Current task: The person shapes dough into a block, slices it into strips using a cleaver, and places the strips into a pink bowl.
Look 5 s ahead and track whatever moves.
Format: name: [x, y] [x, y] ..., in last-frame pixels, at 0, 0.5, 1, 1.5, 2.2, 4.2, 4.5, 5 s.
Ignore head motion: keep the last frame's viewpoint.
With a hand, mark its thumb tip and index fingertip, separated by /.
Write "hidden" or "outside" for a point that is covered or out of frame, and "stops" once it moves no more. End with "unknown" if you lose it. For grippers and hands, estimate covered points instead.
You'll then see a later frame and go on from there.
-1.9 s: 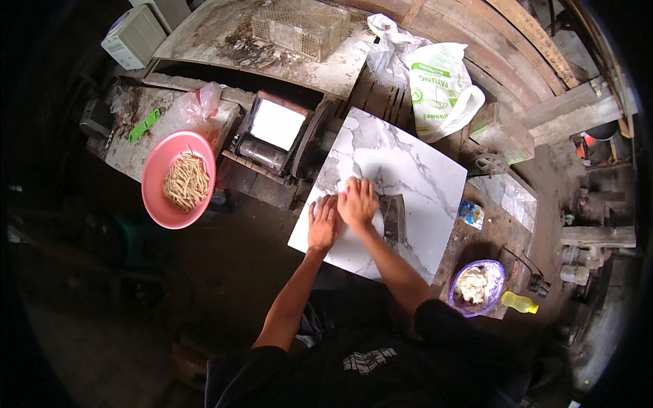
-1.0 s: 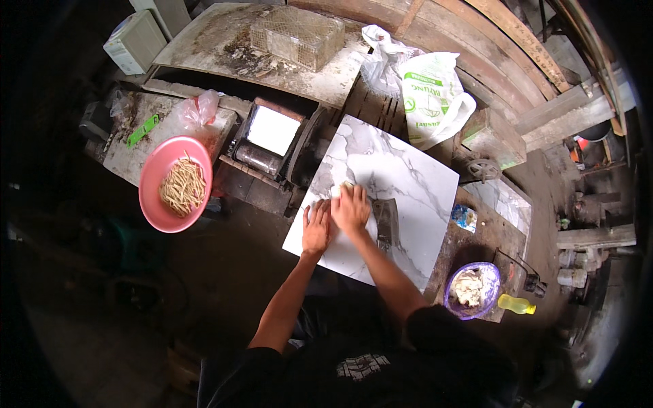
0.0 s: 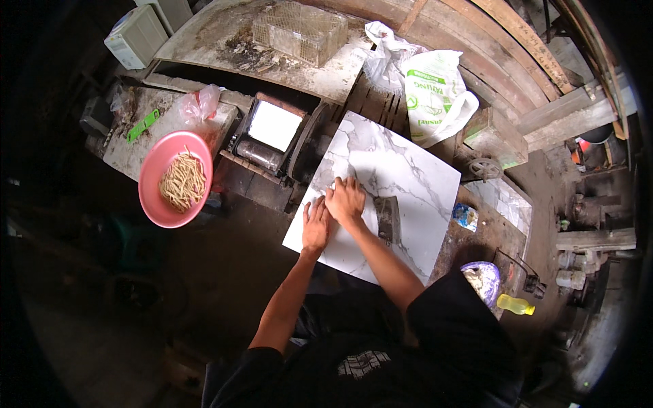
flat piece of pale dough: [335, 204] [342, 195] [345, 202] [343, 200] [331, 197] [333, 197] [335, 191] [335, 186]
small pink plastic cup: hidden hidden [366, 195] [366, 209] [391, 199] [405, 199] stops
left hand: [330, 222]/[328, 203] [330, 223]/[330, 205] [339, 221]/[333, 203] [345, 226]/[337, 200] [338, 225]/[343, 207] [325, 233]/[327, 215] [328, 235]/[329, 216] [335, 224]/[336, 206]
right hand: [333, 196]/[339, 191] [334, 207]/[340, 198] [370, 199]/[377, 189] [372, 214]/[375, 202] [401, 203]/[403, 197] [337, 240]/[338, 224] [334, 236]/[335, 219] [343, 224]/[342, 210]

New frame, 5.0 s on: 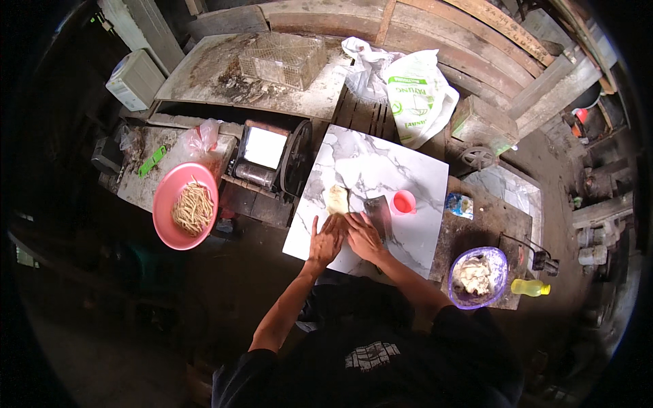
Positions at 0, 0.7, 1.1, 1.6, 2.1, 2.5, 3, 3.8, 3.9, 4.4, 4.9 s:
flat piece of pale dough: [336, 203] [313, 211] [333, 208] [340, 216] [347, 225] [346, 226] [348, 227] [350, 236] [349, 236] [347, 238] [344, 240]
small pink plastic cup: [403, 203] [375, 213] [343, 218] [356, 221] [351, 216] [351, 214] [352, 220] [349, 203] [353, 216] [356, 204] [345, 216]
left hand: [341, 239]/[339, 221] [326, 234]/[319, 217] [328, 233]/[324, 212] unknown
right hand: [347, 238]/[346, 225] [363, 224]/[384, 204] [333, 236]/[335, 217] [355, 227]/[359, 217] [351, 222]/[357, 219] [351, 215]/[356, 209] [354, 224]/[359, 217] [349, 200]/[356, 198] [351, 221]/[358, 216] [352, 188]/[359, 190] [343, 208]/[349, 208]

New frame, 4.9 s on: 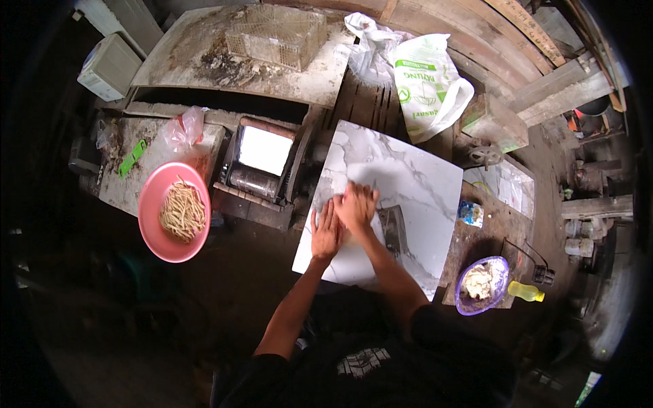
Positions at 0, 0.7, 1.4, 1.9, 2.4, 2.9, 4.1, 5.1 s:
flat piece of pale dough: [344, 228] [347, 227] [345, 204] [347, 204] [345, 204] [348, 205] [344, 218] [348, 223]
right hand: [342, 196]/[350, 196] [346, 183]/[350, 191] [335, 213]/[341, 215] [336, 215]/[342, 221] [339, 226]/[344, 233] [339, 225]/[345, 226] [349, 201]/[356, 207] [346, 176]/[352, 182]

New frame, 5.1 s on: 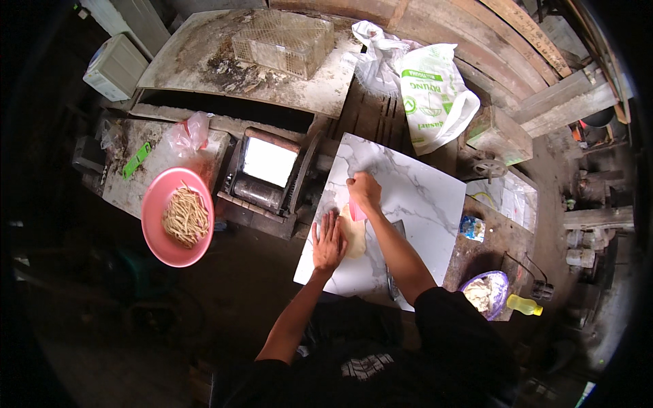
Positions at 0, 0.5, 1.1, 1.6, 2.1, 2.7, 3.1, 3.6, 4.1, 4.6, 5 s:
flat piece of pale dough: [351, 232] [351, 231] [343, 238] [341, 234] [347, 213] [347, 211] [348, 237] [351, 225] [352, 226] [353, 225] [351, 230]
small pink plastic cup: [356, 208] [354, 203] hidden hidden hidden hidden hidden [349, 195] hidden hidden hidden
left hand: [343, 242]/[337, 219] [342, 240]/[335, 219] [338, 240]/[332, 221] [337, 238]/[333, 220] [339, 241]/[334, 223] [340, 242]/[334, 222] [341, 243]/[337, 222] [343, 236]/[337, 215] [335, 242]/[329, 220] [333, 243]/[323, 223] [336, 242]/[323, 222]
right hand: [350, 184]/[356, 191] [348, 180]/[354, 184] [337, 206]/[342, 211] [340, 213]/[346, 219] [342, 218]/[347, 224] [342, 216]/[345, 219] [340, 193]/[344, 197] [344, 173]/[350, 180] [327, 194]/[331, 197] [320, 201]/[326, 203] [322, 216]/[327, 219]

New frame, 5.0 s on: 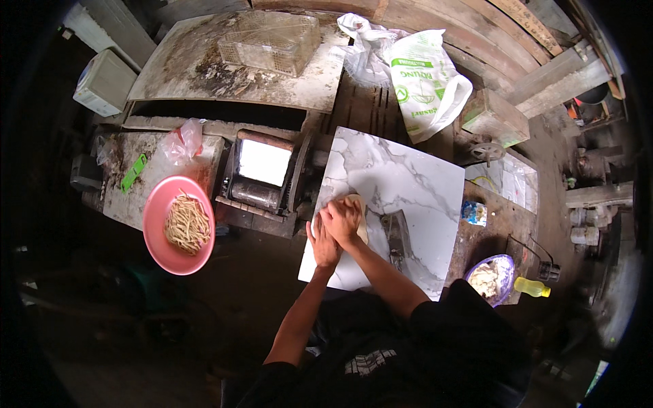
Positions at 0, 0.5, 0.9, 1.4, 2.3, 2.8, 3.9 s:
flat piece of pale dough: [356, 223] [349, 217] [355, 229] [354, 229] [349, 229] [343, 221] [343, 201]
small pink plastic cup: hidden [357, 202] hidden hidden [355, 202] [397, 188] [403, 186]
left hand: [341, 236]/[328, 217] [344, 229]/[339, 206] [348, 237]/[345, 214] [349, 227]/[344, 205] [334, 233]/[324, 210] [355, 217]/[349, 193] [341, 215]/[336, 196]
right hand: [326, 210]/[331, 213] [361, 178]/[365, 187] [345, 183]/[351, 186] [348, 183]/[355, 188] [340, 176]/[344, 180] [394, 194]/[399, 200] [348, 211]/[349, 194]

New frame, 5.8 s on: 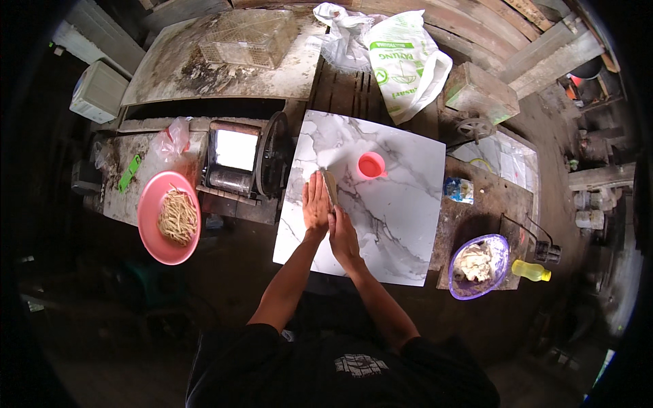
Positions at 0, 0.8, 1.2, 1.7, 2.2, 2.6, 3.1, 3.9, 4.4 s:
flat piece of pale dough: [325, 191] [319, 194] [321, 189] [321, 172] [322, 182] [324, 200] stops
metal cleaver: [330, 195] [337, 210] [344, 233] [371, 214] stops
small dough trimming: hidden hidden hidden hidden hidden hidden hidden [376, 219] [441, 240]
left hand: [329, 201]/[324, 179] [318, 190]/[313, 168] [317, 179]/[311, 160] [322, 216]/[322, 203] [324, 207]/[323, 194] [325, 207]/[321, 192] [323, 210]/[319, 196] [365, 219]/[371, 226] [409, 235]/[409, 235]
right hand: [331, 221]/[336, 209] [330, 240]/[335, 234] [341, 260]/[345, 252] [363, 218]/[369, 206] [352, 201]/[354, 190] [330, 185]/[331, 180] [337, 192]/[339, 189] [361, 239]/[367, 228] [432, 248]/[436, 243]

